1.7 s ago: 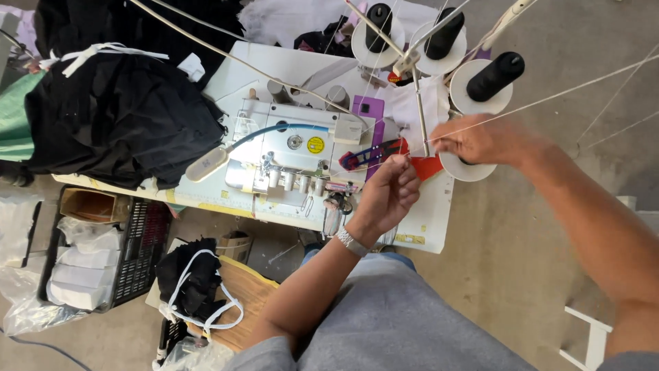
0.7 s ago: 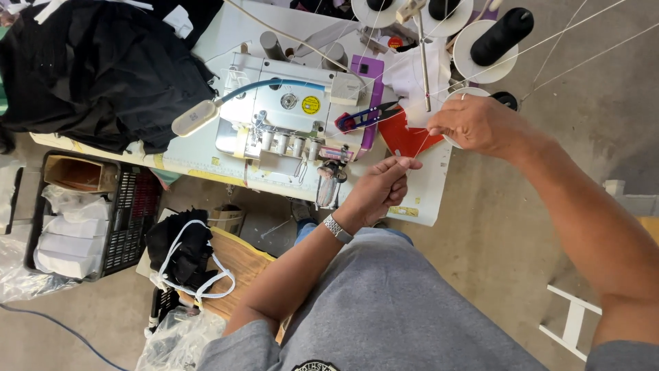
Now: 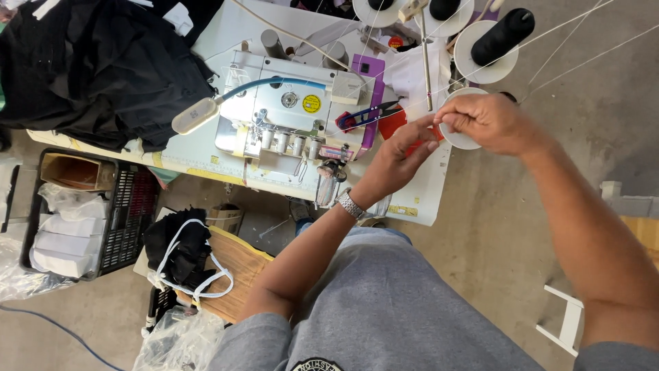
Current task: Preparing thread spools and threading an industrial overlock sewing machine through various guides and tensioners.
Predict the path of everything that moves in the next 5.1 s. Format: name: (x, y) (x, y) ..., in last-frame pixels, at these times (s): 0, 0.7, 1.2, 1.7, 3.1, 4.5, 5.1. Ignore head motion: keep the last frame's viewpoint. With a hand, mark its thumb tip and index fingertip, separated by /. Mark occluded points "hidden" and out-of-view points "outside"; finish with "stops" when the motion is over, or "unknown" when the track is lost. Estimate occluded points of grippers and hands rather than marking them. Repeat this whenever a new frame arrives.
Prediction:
white sewing thread: (437, 120) (438, 116) (449, 121) (460, 116) (430, 99) (397, 117) (406, 122)
left hand: (433, 144)/(434, 145) (426, 108)/(431, 111) (443, 136)/(436, 122) (425, 170)/(421, 142) (385, 162)/(391, 156) (371, 141)/(375, 148) (376, 144)/(380, 151)
right hand: (444, 116)/(442, 121) (442, 121)/(443, 120) (456, 118)/(456, 122) (463, 114)/(460, 114) (454, 89)/(445, 92) outside (377, 24)/(381, 24)

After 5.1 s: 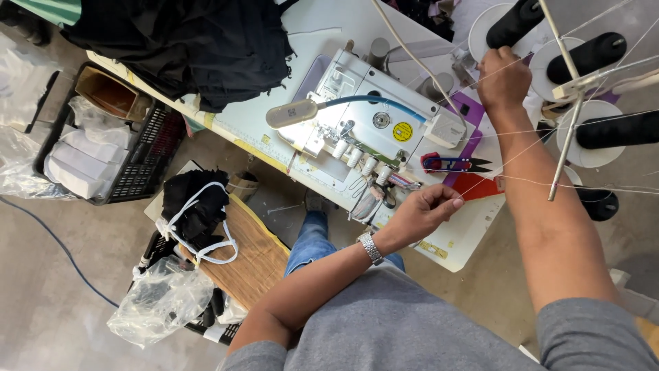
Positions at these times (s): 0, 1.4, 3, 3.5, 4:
white sewing thread: (484, 179) (487, 216) hidden hidden hidden
left hand: (460, 202)/(458, 208) (486, 218)/(488, 225) (506, 197)/(507, 177) (454, 227)/(462, 202) (477, 214)/(481, 210)
right hand: (482, 63)/(487, 65) (488, 215)/(483, 200) (518, 164)/(517, 156) unknown

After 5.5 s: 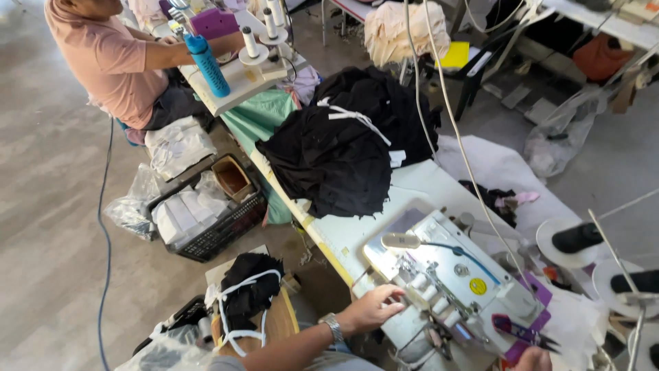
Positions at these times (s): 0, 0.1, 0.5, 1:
left hand: (401, 307)/(406, 296) (390, 318)/(393, 310) (349, 356)/(349, 348) (326, 341)/(320, 344)
right hand: (515, 351)/(534, 347) (522, 347)/(532, 344) (541, 340)/(540, 328) outside

